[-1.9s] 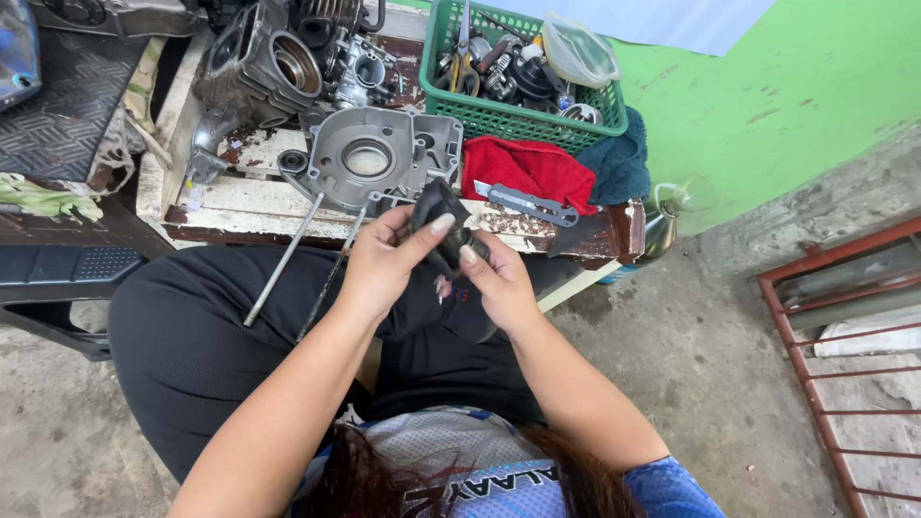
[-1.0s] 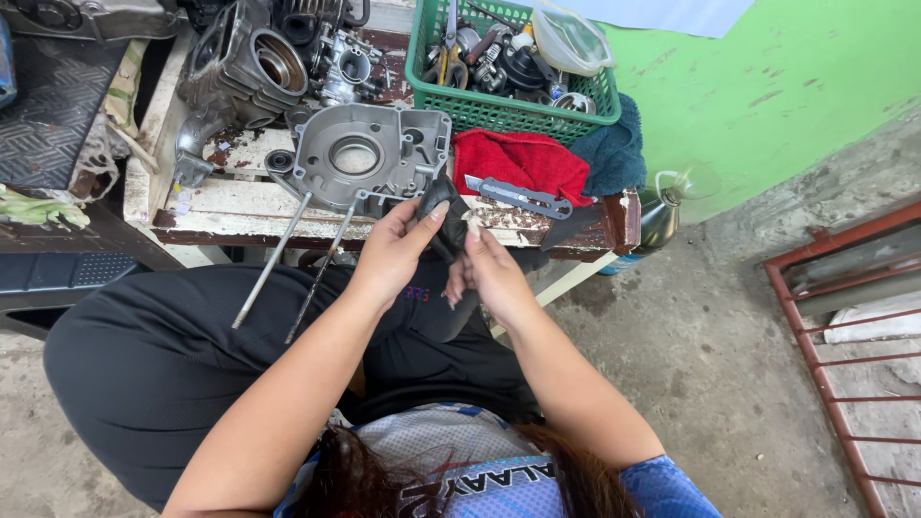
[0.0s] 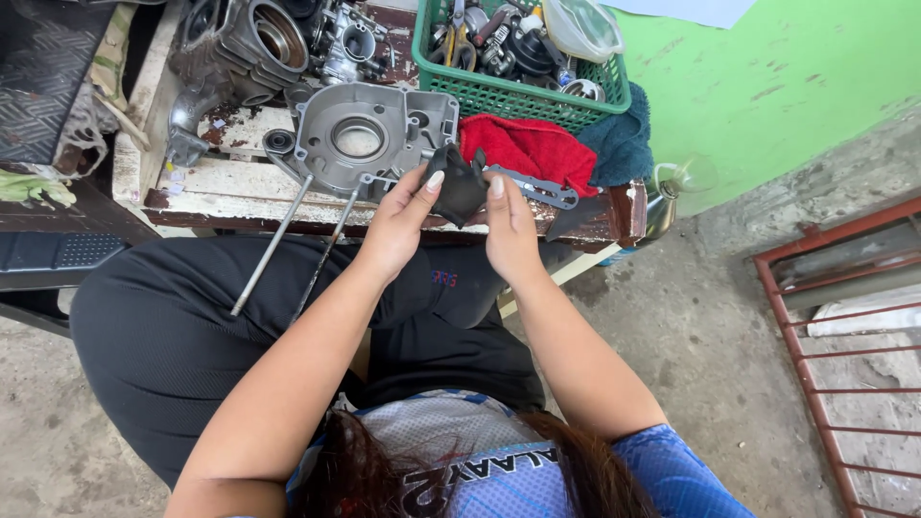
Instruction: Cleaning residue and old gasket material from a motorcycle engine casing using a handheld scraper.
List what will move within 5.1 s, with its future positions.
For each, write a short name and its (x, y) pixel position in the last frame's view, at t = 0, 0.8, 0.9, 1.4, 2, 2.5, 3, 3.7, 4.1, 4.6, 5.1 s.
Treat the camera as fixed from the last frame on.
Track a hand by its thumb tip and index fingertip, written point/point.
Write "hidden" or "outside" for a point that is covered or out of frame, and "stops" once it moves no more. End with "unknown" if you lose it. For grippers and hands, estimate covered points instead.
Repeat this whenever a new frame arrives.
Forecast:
black rubber intake elbow hose: (455, 187) (435, 191) (431, 186) (425, 193) (316, 109) (204, 121) (214, 128) (207, 128) (215, 122) (199, 99) (308, 45)
gray and black utility knife: (535, 189) (535, 189) (513, 180) (509, 183) (508, 177) (509, 179) (508, 180) (508, 177) (507, 182) (508, 181) hidden
left hand: (436, 177)/(443, 165) (451, 174)/(431, 169) (433, 171)/(433, 166) (421, 169)/(428, 163) (333, 98)/(318, 74) (236, 149)/(195, 96) (245, 181)/(205, 130) (246, 172)/(190, 131) (241, 167)/(196, 126) (166, 105)/(172, 105) (289, 42)/(284, 41)
right hand: (499, 181)/(483, 174) (480, 223)/(488, 187) (506, 197)/(519, 176) (515, 209)/(526, 184) (522, 199)/(527, 186) (525, 201)/(529, 187) (529, 200)/(532, 187) (529, 197)/(532, 187) (528, 201)/(532, 190) (530, 202)/(534, 191) (441, 106)/(459, 75)

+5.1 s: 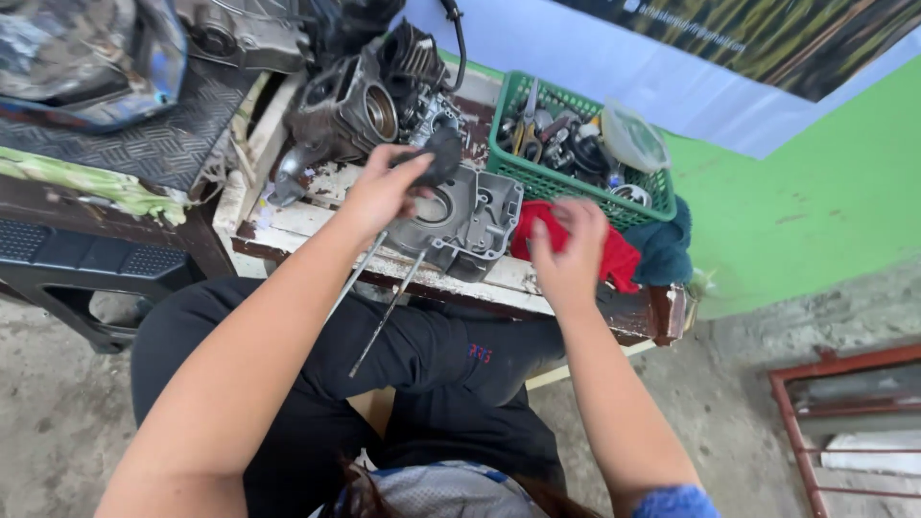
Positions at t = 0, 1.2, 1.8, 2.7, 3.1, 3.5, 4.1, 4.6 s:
black rubber intake elbow hose: (436, 158) (460, 119) (457, 124) (457, 131) (420, 136) (488, 125) (455, 129) (465, 121)
left hand: (426, 156)/(415, 150) (409, 168)/(411, 153) (410, 171)/(412, 158) (414, 169)/(411, 157) (411, 172)/(406, 159) (420, 167)/(421, 146) (438, 162)/(432, 137) (436, 153)/(440, 116)
right hand: (535, 223)/(557, 203) (440, 136)/(466, 111) (443, 130)/(466, 113) (441, 133)/(468, 120) (407, 158)/(430, 120) (489, 114)/(501, 111) (446, 166)/(467, 102) (454, 158)/(485, 111)

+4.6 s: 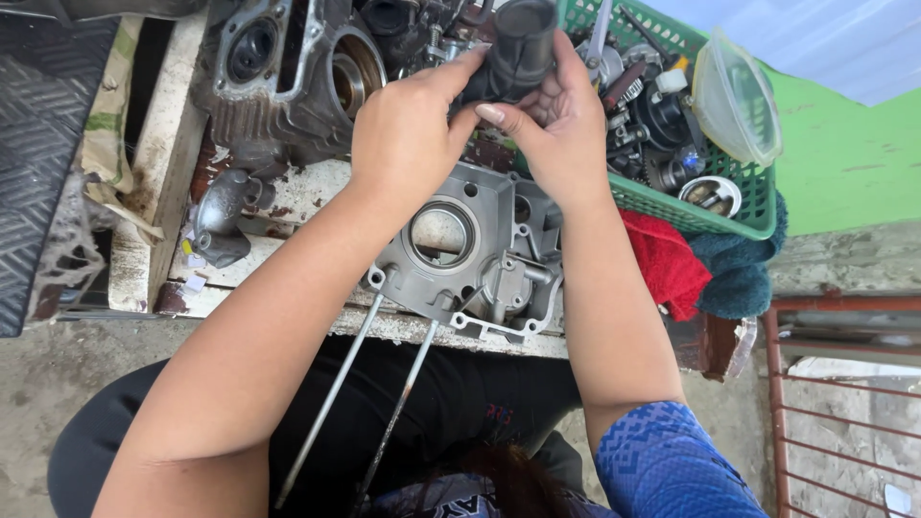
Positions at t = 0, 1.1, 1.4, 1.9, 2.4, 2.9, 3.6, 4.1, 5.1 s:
black rubber intake elbow hose: (515, 55) (503, 55) (510, 34) (497, 38) (481, 53) (490, 52) (550, 60) (557, 69) (488, 77)
left hand: (462, 115)/(474, 47) (457, 107)/(466, 69) (462, 72)/(469, 33) (454, 75)/(453, 47) (433, 90)/(434, 63) (418, 107)/(447, 50) (427, 111)/(438, 40) (436, 120)/(432, 75) (431, 103)/(439, 55)
right hand: (489, 118)/(549, 31) (481, 114)/(526, 30) (508, 87)/(534, 2) (494, 92)/(529, 20) (473, 120)/(510, 83) (452, 108)/(519, 27) (535, 84)/(584, 20) (556, 109)/(580, 26) (487, 79)/(484, 58)

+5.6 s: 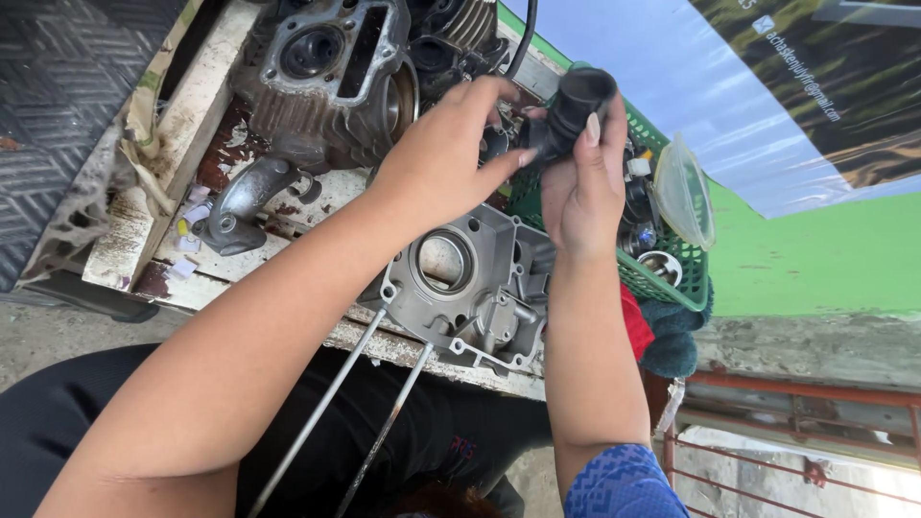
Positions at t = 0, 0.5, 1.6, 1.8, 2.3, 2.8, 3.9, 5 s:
black rubber intake elbow hose: (567, 115) (568, 146) (516, 108) (513, 108) (524, 97) (525, 102) (508, 117) (504, 115)
left hand: (516, 159)/(508, 96) (528, 160)/(516, 151) (482, 123)/(469, 138) (475, 121)/(462, 136) (482, 117)/(471, 130) (494, 151)/(494, 95) (448, 130)/(452, 134) (519, 201)/(502, 60)
right hand: (584, 135)/(603, 79) (586, 161)/(616, 119) (503, 156)/(537, 70) (504, 163)/(534, 71) (521, 142)/(545, 95) (523, 152)/(539, 108) (489, 168)/(521, 127) (516, 199)/(516, 134)

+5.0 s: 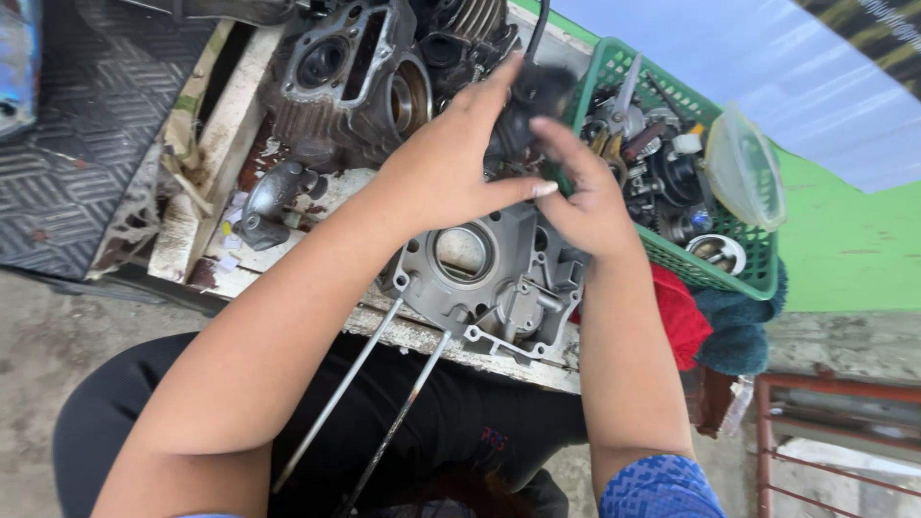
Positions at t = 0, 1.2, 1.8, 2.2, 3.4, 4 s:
black rubber intake elbow hose: (530, 109) (448, 103) (429, 78) (431, 67) stops
left hand: (540, 190)/(514, 54) (509, 56)/outside (479, 15)/outside (483, 39)/outside outside outside
right hand: (544, 191)/(538, 126) (513, 145)/(501, 85) (493, 108)/(445, 73) (514, 96)/(503, 0) (712, 513)/(710, 488) outside

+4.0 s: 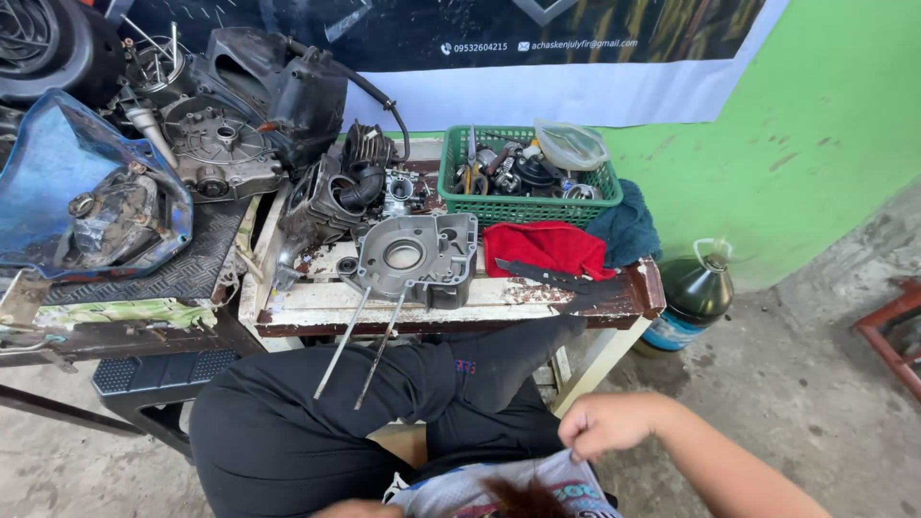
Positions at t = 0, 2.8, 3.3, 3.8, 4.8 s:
gray and black utility knife: (547, 276) hidden hidden hidden (530, 264)
left hand: (372, 502)/(369, 491) (247, 415)/(278, 395) (244, 411)/(273, 394) (244, 423)/(267, 409) (392, 346)/(356, 299)

